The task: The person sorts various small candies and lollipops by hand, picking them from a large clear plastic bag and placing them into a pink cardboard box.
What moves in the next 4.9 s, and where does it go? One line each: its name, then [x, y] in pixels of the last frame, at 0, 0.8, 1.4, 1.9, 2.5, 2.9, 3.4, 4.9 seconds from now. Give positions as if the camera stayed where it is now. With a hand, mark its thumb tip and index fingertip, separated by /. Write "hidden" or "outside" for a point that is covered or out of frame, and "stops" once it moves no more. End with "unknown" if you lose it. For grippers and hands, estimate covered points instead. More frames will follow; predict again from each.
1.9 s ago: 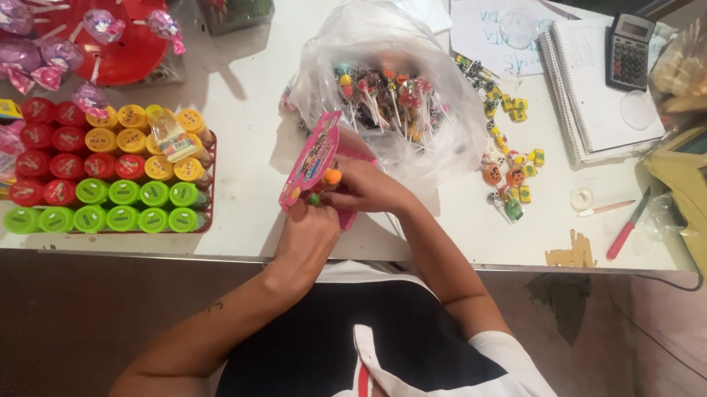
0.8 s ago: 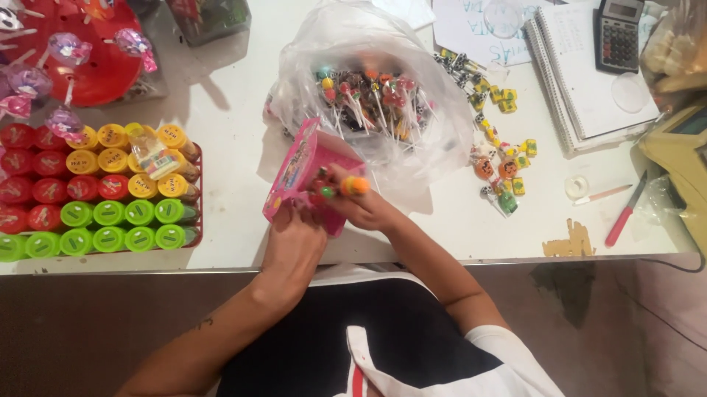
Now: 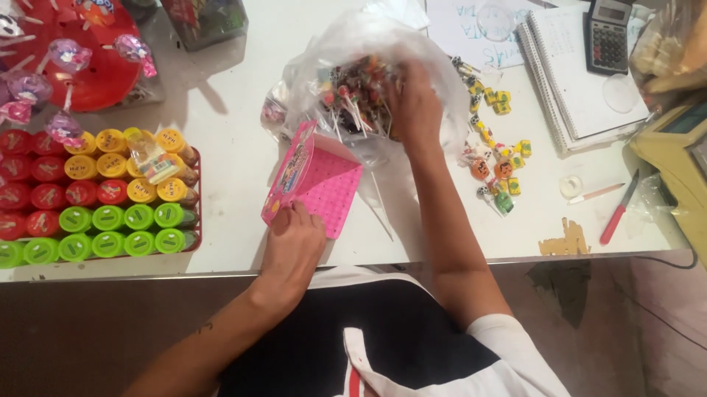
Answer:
pink cardboard lollipop display box: [315, 182] [330, 179] [323, 182] [317, 185] [477, 234] [572, 204] [676, 146] [618, 123]
clear plastic bag of lollipops: [367, 94] [364, 101] [370, 110] [378, 109] [378, 109] [378, 109] [378, 109] [391, 96]
white lollipop stick: [381, 223] [381, 223] [381, 223] [394, 208] [505, 219] hidden hidden hidden
left hand: [299, 225]/[303, 228] [303, 220]/[305, 230] [299, 220]/[301, 228] [296, 226]/[296, 235] [373, 266]/[382, 260] [472, 263]/[496, 253] [405, 188]/[409, 181] [337, 54]/[347, 23]
right hand: [386, 78]/[401, 68] [387, 168]/[397, 145] [401, 169]/[408, 168] [392, 211]/[396, 207] [469, 233]/[471, 182] [555, 219]/[542, 229] [652, 175]/[677, 184] [392, 117]/[379, 111]

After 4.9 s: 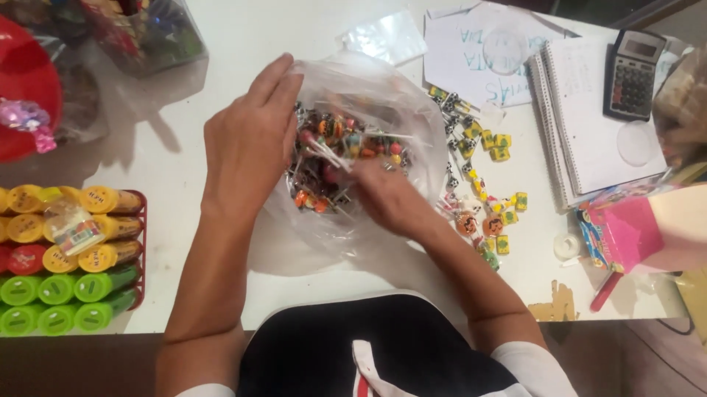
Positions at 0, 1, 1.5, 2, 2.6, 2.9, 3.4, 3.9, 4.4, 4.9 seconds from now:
clear plastic bag of lollipops: [353, 154] [342, 170] [338, 169] [333, 166] stops
left hand: [283, 112]/[295, 77] [291, 150]/[321, 105] [279, 174]/[316, 117] [283, 207]/[308, 150] [298, 182]/[309, 111] [292, 181]/[314, 113] [284, 181]/[311, 113] [287, 182]/[308, 111] [288, 179]/[306, 107] [283, 179]/[302, 106]
right hand: [354, 178]/[338, 172] [375, 208]/[362, 204] [395, 151]/[403, 153] [353, 175]/[355, 170] [336, 207]/[300, 203] [318, 244]/[314, 237] [400, 150]/[397, 148] [363, 186]/[357, 178] [364, 183]/[364, 184] [319, 188]/[312, 149]

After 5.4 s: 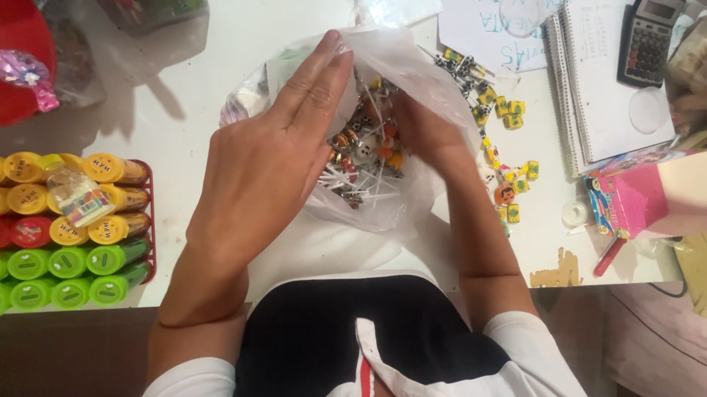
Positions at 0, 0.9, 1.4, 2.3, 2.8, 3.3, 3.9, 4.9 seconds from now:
clear plastic bag of lollipops: [356, 130] [370, 125] [361, 132] [364, 135] [363, 139] [366, 139] [376, 139] [376, 139]
left hand: [315, 139]/[343, 53] [313, 130]/[357, 47] [331, 117]/[357, 51] [326, 123]/[364, 54] [330, 132]/[363, 55] [307, 120]/[367, 72] [371, 112]/[367, 105] [376, 123]/[370, 103]
right hand: [396, 95]/[393, 110] [325, 173]/[313, 161] [389, 118]/[376, 77] [412, 83]/[402, 70] [386, 123]/[377, 105] [390, 109]/[385, 113] [389, 137]/[394, 91] [395, 130]/[393, 93]

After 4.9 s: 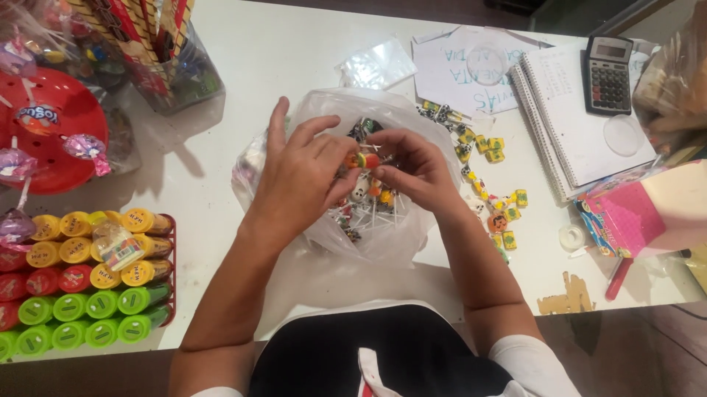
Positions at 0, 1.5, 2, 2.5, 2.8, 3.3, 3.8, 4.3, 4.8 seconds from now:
small orange multicolored wrapped lollipop: [363, 161] [372, 156] [378, 177] [383, 193] [385, 182] [369, 167] [388, 139] [376, 129] [367, 132]
left hand: [358, 167]/[351, 151] [368, 168]/[368, 157] [356, 156]/[347, 152] [385, 206]/[384, 187] [377, 195]/[383, 172] [373, 175]/[370, 154] [391, 144]/[380, 148] [399, 153]/[367, 103] [360, 112]/[376, 112]
right hand: [375, 171]/[370, 142] [427, 156]/[425, 155] [382, 218]/[393, 209] [390, 196]/[387, 191] [398, 186]/[403, 185] [379, 165]/[378, 159] [400, 136]/[402, 133] [401, 108]/[404, 103] [388, 127]/[390, 121]

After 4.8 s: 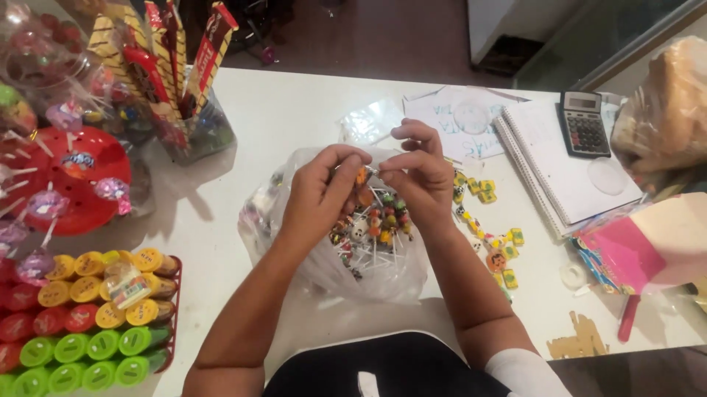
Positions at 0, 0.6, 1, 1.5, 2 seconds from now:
small orange multicolored wrapped lollipop: [362, 176] [384, 178] [384, 181] [372, 174] [366, 195]
left hand: [355, 160]/[370, 160] [378, 183]/[381, 165] [377, 187]/[383, 198] [378, 187]/[373, 177] [362, 183]/[365, 176]
right hand: [381, 172]/[383, 167] [394, 169]/[394, 162] [389, 175]/[392, 170] [379, 178]/[380, 172] [376, 172]/[373, 179]

